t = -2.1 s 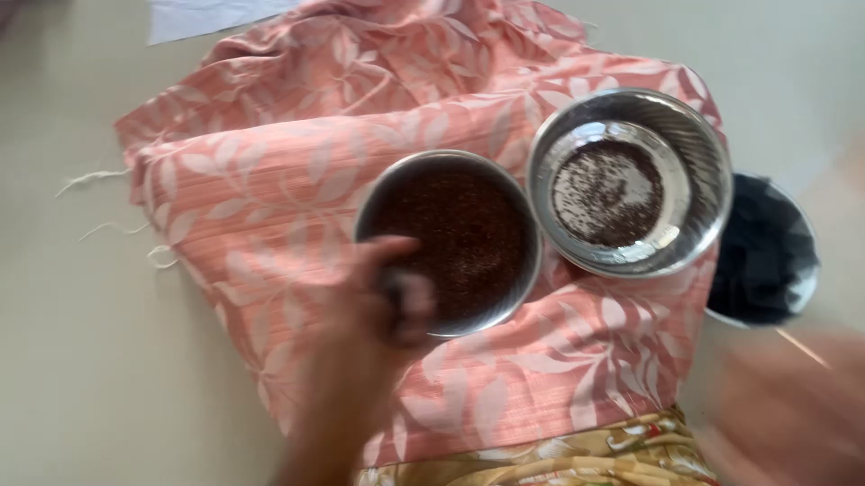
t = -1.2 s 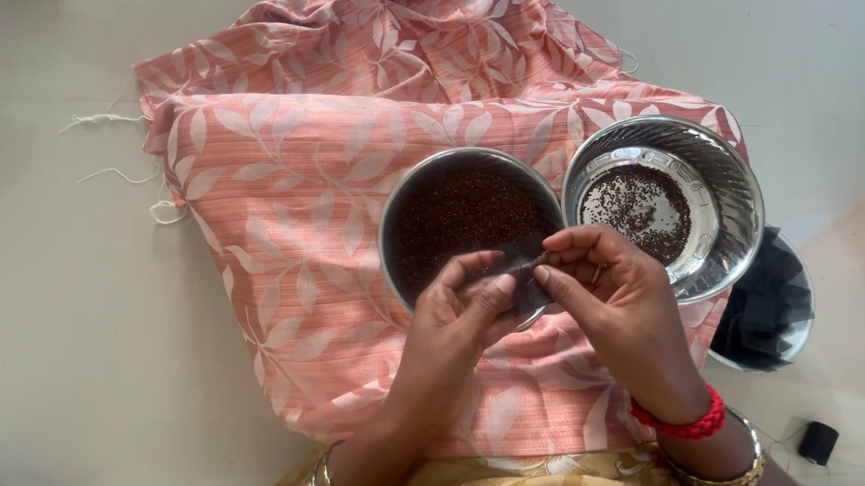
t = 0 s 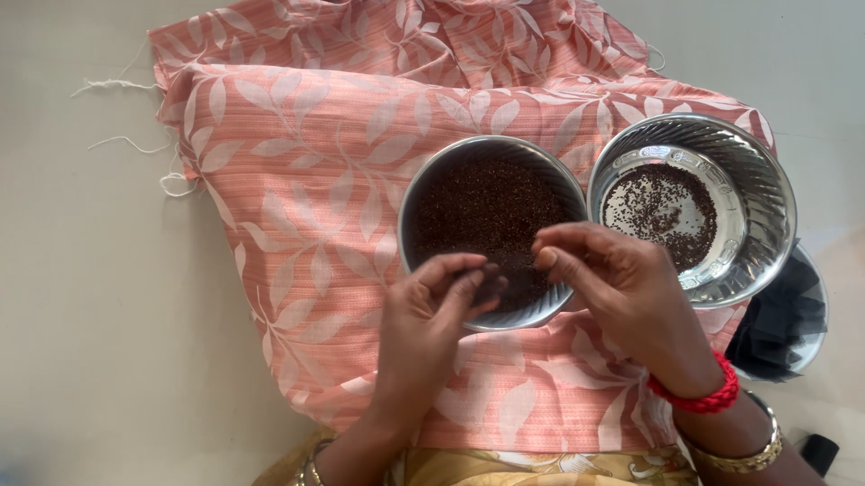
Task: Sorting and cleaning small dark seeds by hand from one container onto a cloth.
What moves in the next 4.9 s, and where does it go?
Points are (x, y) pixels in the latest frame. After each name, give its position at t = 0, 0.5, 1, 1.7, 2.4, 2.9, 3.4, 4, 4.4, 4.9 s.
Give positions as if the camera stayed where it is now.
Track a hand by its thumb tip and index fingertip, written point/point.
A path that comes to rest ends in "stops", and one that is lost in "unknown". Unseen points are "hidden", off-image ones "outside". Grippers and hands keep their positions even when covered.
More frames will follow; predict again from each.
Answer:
small black mesh fabric piece: (508, 277) (470, 271) (471, 273) (490, 276) (495, 284) (497, 285) (475, 278) (490, 279) (493, 281) (499, 286)
left hand: (476, 278)/(490, 263) (443, 263)/(456, 250) (447, 266)/(462, 254) (468, 266)/(482, 258) (481, 270)/(499, 263) (487, 272)/(504, 269) (459, 264)/(474, 256) (470, 267)/(485, 261) (477, 267)/(494, 263) (479, 271)/(494, 267)
right hand: (548, 260)/(534, 245) (524, 277)/(505, 259) (517, 277)/(510, 249) (528, 270)/(529, 259) (510, 290)/(497, 267) (512, 287)/(509, 271) (515, 287)/(513, 272) (519, 280)/(521, 270) (510, 284)/(506, 269) (540, 305)/(520, 275)

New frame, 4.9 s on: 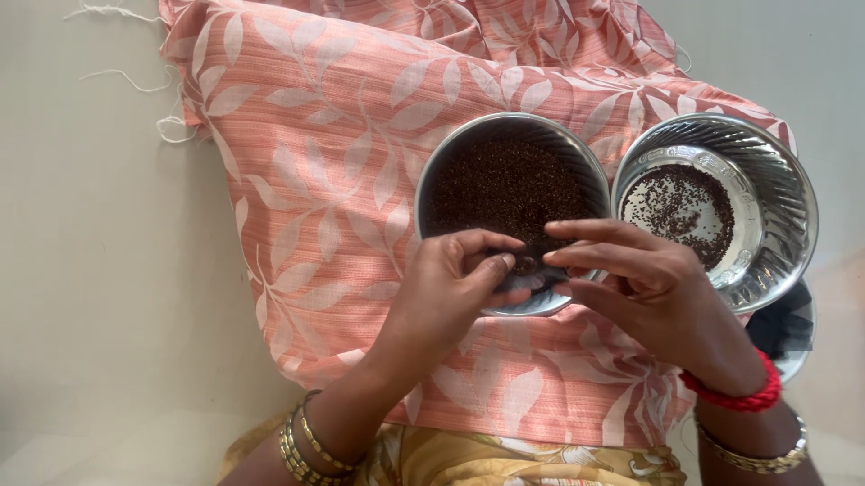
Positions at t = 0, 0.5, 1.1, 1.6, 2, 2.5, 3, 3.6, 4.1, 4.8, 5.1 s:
small black mesh fabric piece: (528, 270) (538, 263) (548, 258) (550, 258) (557, 250) (573, 270) (552, 292) hidden hidden hidden hidden
left hand: (510, 253)/(524, 251) (547, 287)/(544, 255) (546, 281)/(551, 246) (541, 269)/(552, 254) (543, 264)/(548, 249) (548, 282)/(559, 261) (544, 291)/(549, 282) (540, 289)/(536, 284) (551, 295)/(552, 276) (537, 307)/(541, 303) (555, 319)/(562, 303)
right hand: (570, 293)/(554, 261) (567, 273)/(560, 259) (575, 271)/(569, 255) (575, 277)/(570, 260) (571, 280)/(567, 260) (586, 280)/(576, 258) (567, 296)/(560, 279) (557, 305)/(550, 282) (568, 291)/(560, 277) (561, 321)/(553, 307) (573, 302)/(565, 303)

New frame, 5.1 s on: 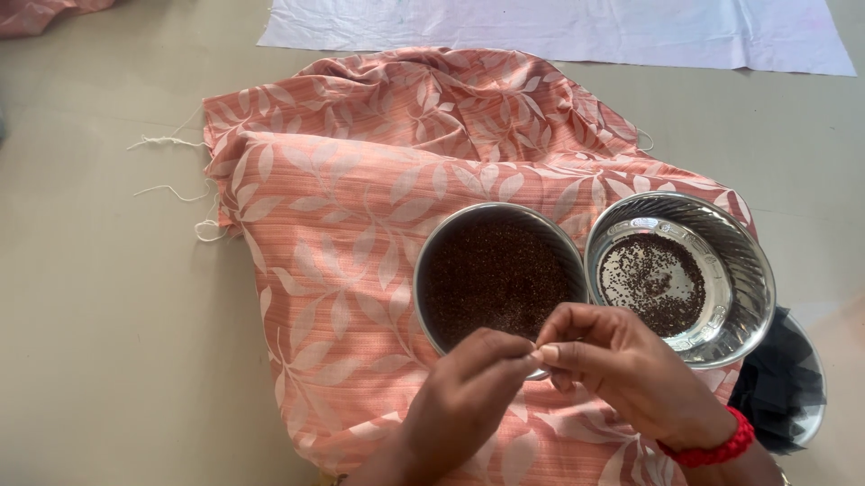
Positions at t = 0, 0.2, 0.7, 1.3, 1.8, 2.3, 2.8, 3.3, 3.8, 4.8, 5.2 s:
left hand: (528, 369)/(531, 354) (529, 364)/(526, 352) (523, 370)/(522, 364) (518, 349)/(515, 344) (543, 385)/(537, 378) (516, 352)/(507, 346) (547, 394)/(539, 387) (521, 353)/(507, 345) (546, 382)/(543, 375) (536, 372)/(536, 364) (519, 333)/(517, 305)
right hand: (547, 353)/(541, 354) (543, 354)/(535, 343) (545, 367)/(530, 341) (532, 388)/(516, 323) (550, 356)/(532, 324) (546, 401)/(511, 345) (559, 373)/(538, 323) (538, 404)/(510, 343) (559, 357)/(546, 322) (550, 351)/(536, 317) (640, 274)/(647, 251)

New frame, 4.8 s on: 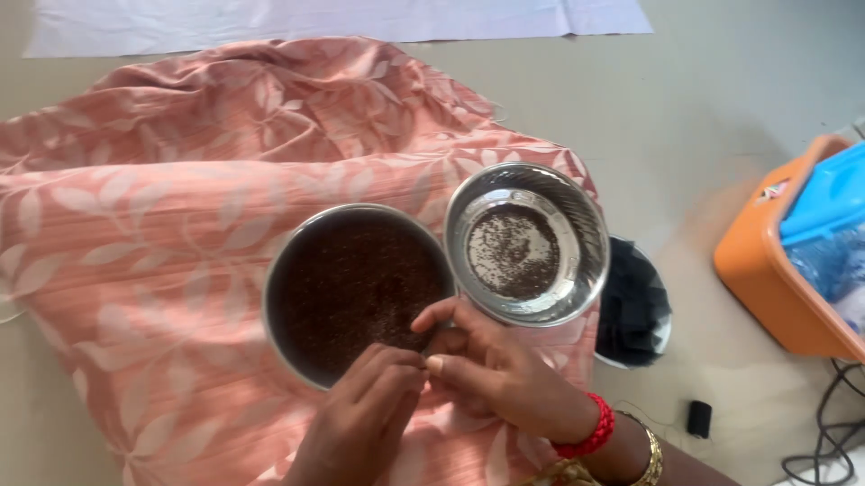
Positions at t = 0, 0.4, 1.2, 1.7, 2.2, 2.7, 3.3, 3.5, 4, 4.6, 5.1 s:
small black mesh fabric piece: hidden hidden hidden (570, 285) (398, 332) (381, 322) (362, 332) (367, 332) (383, 337) stops
left hand: (431, 389)/(428, 382) (409, 349)/(402, 318) (404, 351)/(407, 339) (428, 341)/(435, 316) (399, 335)/(397, 331) (357, 315)/(375, 301) (338, 320)/(359, 302) (344, 323)/(365, 303) (366, 326)/(393, 313) (361, 329)/(383, 313) (357, 330)/(381, 314)
right hand: (443, 362)/(426, 326) (523, 259)/(527, 235) (616, 300)/(618, 295) (592, 269)/(568, 265) (424, 325)/(409, 283) (416, 321)/(408, 299) (409, 321)/(410, 316) (409, 320)/(408, 310) (391, 340)/(375, 324) (409, 332)/(406, 315) (414, 327)/(415, 317)

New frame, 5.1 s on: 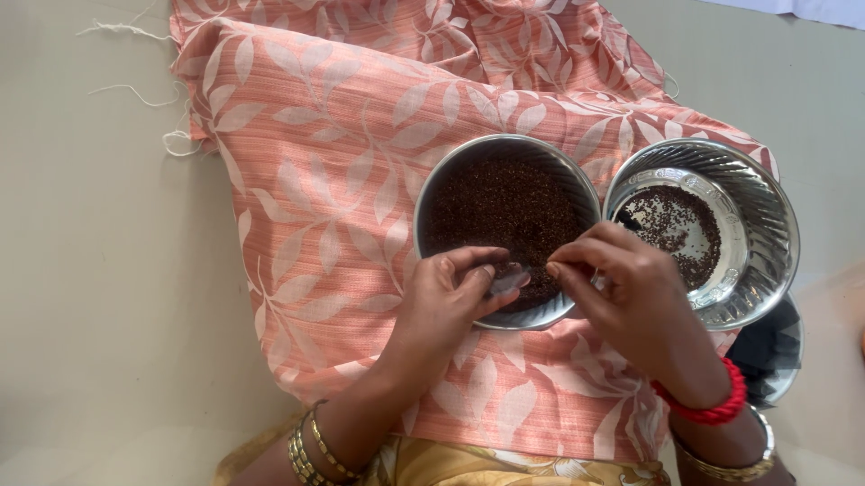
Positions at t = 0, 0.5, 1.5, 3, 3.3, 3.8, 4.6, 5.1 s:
small black mesh fabric piece: (508, 278) (516, 279) (530, 277) (543, 274) (538, 276) (552, 276) (540, 284) hidden
left hand: (491, 263)/(511, 255) (501, 262)/(521, 261) (520, 304)/(508, 257) (536, 293)/(537, 277) (539, 287)/(529, 261) (530, 291)/(533, 277) (530, 291)/(527, 281) (526, 283)/(533, 274)
right hand: (552, 274)/(553, 265) (548, 280)/(541, 259) (563, 287)/(556, 276) (550, 290)/(546, 253) (550, 296)/(546, 271) (559, 293)/(555, 276) (549, 305)/(534, 277) (554, 291)/(543, 281)

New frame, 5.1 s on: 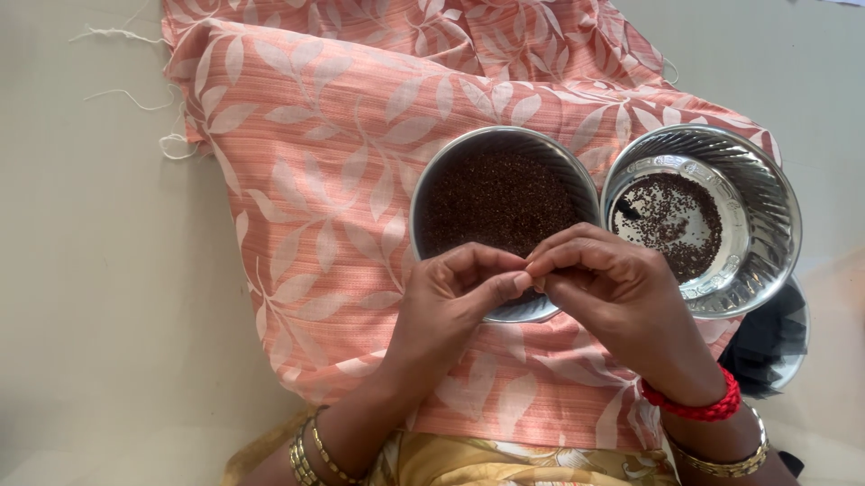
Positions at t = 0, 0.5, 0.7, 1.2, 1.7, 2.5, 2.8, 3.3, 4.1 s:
left hand: (517, 277)/(524, 268) (507, 284)/(502, 274) (505, 282)/(505, 276) (534, 313)/(526, 301) (519, 300)/(522, 295) (520, 294)/(515, 276) (539, 313)/(539, 300) (523, 297)/(515, 274) (518, 299)/(516, 274)
right hand: (545, 286)/(534, 275) (527, 298)/(520, 274) (532, 292)/(527, 275) (548, 287)/(541, 271) (538, 309)/(525, 271) (539, 319)/(528, 268) (557, 289)/(537, 260) (533, 330)/(521, 274) (521, 344)/(513, 286)

